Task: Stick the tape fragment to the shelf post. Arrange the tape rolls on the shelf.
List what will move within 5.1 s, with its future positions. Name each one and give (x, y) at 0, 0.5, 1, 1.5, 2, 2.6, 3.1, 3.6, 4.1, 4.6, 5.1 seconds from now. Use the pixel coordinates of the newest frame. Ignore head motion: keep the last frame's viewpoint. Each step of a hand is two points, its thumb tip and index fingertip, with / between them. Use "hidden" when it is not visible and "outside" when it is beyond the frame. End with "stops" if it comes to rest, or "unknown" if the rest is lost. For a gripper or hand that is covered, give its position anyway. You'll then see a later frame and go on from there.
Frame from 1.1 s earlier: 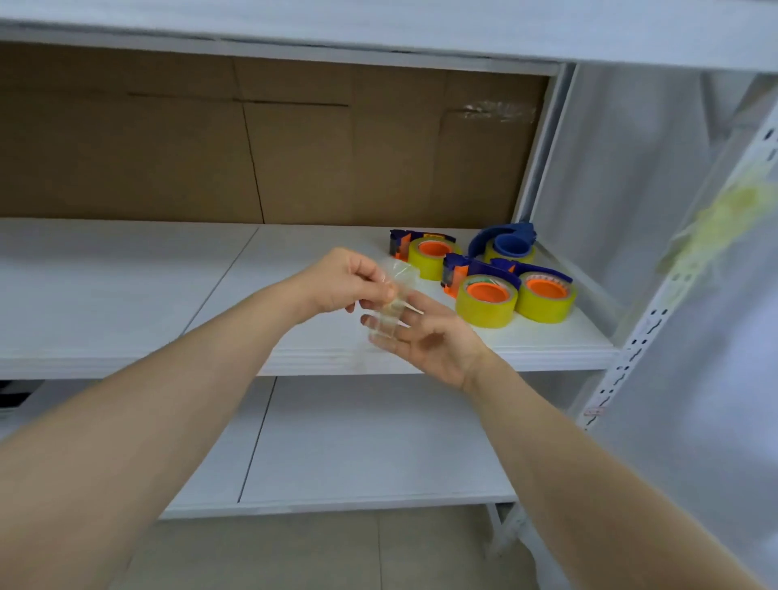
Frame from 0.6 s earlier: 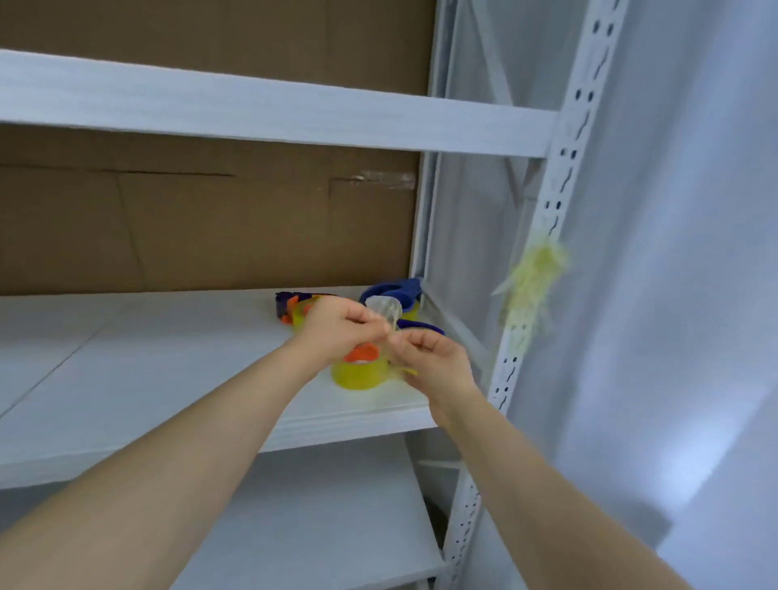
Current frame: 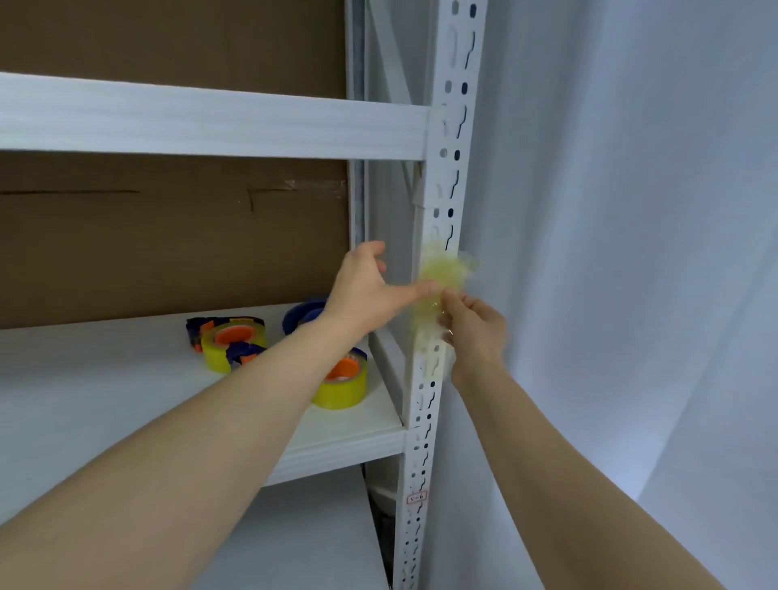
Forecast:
clear tape fragment: (434, 302) (431, 294) (427, 284) (418, 302) hidden hidden hidden hidden hidden hidden hidden
brown tape roll: hidden hidden hidden hidden outside outside outside outside outside outside (141, 393)
tape roll with green core: hidden hidden hidden hidden outside outside outside outside outside outside (113, 341)
pale yellow tape roll: hidden hidden hidden hidden outside outside outside outside outside (59, 407) (173, 380)
whitish clear tape roll: hidden hidden hidden hidden outside outside outside outside outside (94, 470) (197, 431)
left hand: (433, 278)/(385, 248) (440, 264)/(413, 253) (440, 245)/(417, 257) (274, 345)/(267, 339) outside outside outside outside outside outside (129, 366)/(124, 368)
right hand: (443, 294)/(445, 304) (455, 324)/(479, 295) (413, 301)/(451, 261) (297, 411)/(308, 363) outside outside outside outside outside (72, 424)/(89, 421) (177, 391)/(193, 382)

